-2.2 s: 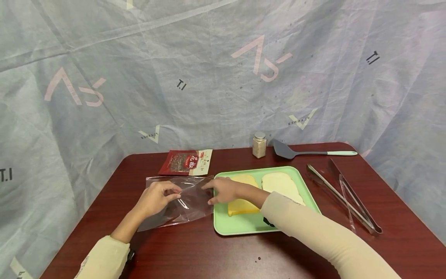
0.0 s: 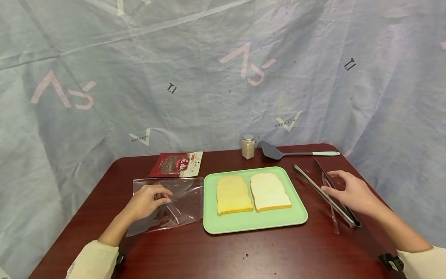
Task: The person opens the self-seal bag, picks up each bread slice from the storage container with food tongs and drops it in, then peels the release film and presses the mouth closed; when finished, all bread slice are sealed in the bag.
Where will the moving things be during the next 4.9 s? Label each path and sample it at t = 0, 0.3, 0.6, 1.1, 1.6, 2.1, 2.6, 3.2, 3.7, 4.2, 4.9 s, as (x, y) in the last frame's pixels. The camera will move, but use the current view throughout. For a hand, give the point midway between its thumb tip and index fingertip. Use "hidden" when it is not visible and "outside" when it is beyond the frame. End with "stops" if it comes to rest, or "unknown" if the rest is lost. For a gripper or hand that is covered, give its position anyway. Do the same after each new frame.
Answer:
thin clear release film strip: (330, 202) (329, 202) (328, 201) (349, 192) hidden hidden hidden hidden hidden hidden hidden
metal food tongs: (330, 195) (330, 195) (330, 195) (330, 195) (330, 195) (330, 195) (330, 195) (324, 192) (314, 178) (291, 194) (276, 194)
right hand: (326, 182) (326, 190) (325, 194) (351, 183) (403, 163) (342, 167) (315, 181) (312, 185) (308, 178) (285, 191) (266, 189)

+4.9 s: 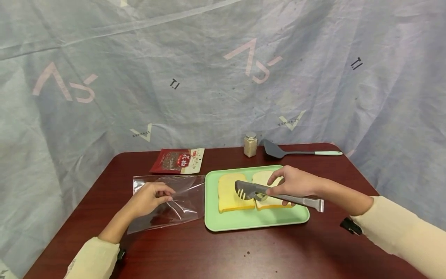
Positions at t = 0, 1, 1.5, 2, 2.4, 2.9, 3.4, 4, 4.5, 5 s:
metal food tongs: (279, 195) (277, 212) (280, 207) (280, 197) (275, 194) (267, 195) (267, 198) (270, 193) (258, 191) (246, 183)
yellow bread slice: (235, 192) (232, 192) (232, 192) (231, 192) (224, 192) (224, 191) (224, 190) (220, 188) (211, 200) (205, 202)
right hand: (269, 190) (274, 208) (277, 206) (280, 197) (276, 193) (268, 195) (268, 197) (270, 193) (258, 192) (248, 183)

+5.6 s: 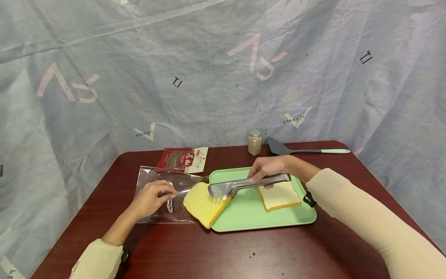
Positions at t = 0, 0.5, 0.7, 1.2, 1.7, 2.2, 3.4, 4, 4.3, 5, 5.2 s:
metal food tongs: (249, 184) (267, 199) (263, 211) (253, 214) (252, 209) (245, 207) (234, 203) (237, 204) stops
yellow bread slice: (206, 204) (204, 203) (204, 203) (205, 203) (198, 202) (191, 202) (185, 196) (188, 201) stops
left hand: (178, 196) (179, 195) (179, 195) (178, 194) (178, 193) (177, 191) (178, 191) (168, 191) (172, 194) stops
right hand: (251, 184) (268, 201) (264, 211) (252, 215) (251, 209) (245, 206) (234, 202) stops

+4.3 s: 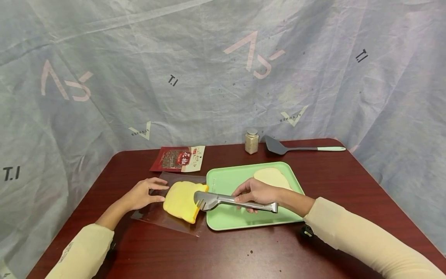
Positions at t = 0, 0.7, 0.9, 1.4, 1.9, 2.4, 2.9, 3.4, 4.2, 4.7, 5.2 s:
left hand: (169, 194) (169, 193) (169, 191) (167, 188) (167, 190) (168, 191) (168, 191) (169, 190) (171, 189) (178, 190) (187, 193)

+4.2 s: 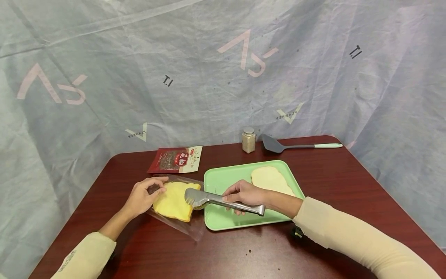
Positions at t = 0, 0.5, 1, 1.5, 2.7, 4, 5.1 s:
metal food tongs: (224, 202) (225, 199) (232, 197) (262, 199) (337, 180) (307, 202) (301, 210)
yellow bread slice: (176, 201) (180, 203) (183, 204) (183, 206) (173, 201) (174, 206) (174, 207)
white bread slice: (272, 185) (272, 185) (272, 185) (272, 185) (272, 185) (255, 182) (252, 182)
left hand: (168, 190) (175, 191) (184, 193) (184, 191) (173, 183) (178, 192) (178, 192)
right hand: (224, 202) (228, 199) (234, 198) (263, 196) (337, 179) (309, 201) (300, 208)

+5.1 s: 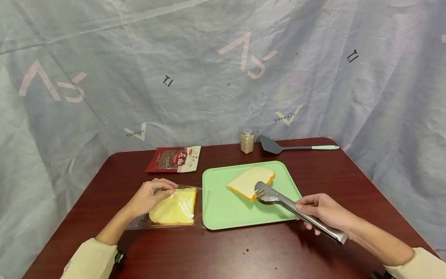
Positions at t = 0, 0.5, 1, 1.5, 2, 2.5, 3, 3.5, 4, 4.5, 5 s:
metal food tongs: (298, 211) (283, 222) (259, 228) (251, 229) (246, 231) (243, 234) (242, 235) (236, 231) (233, 233) (231, 232) (265, 208)
yellow bread slice: (174, 207) (173, 207) (173, 208) (171, 210) (170, 213) stops
white bread slice: (251, 183) (228, 190) (212, 196) (207, 196) (206, 197) (203, 200) (203, 198) (202, 195) (200, 195) (200, 199) (200, 199)
right hand: (297, 209) (282, 222) (260, 227) (249, 228) (245, 230) (241, 233) (240, 233) (235, 229) (232, 229) (231, 232) (266, 209)

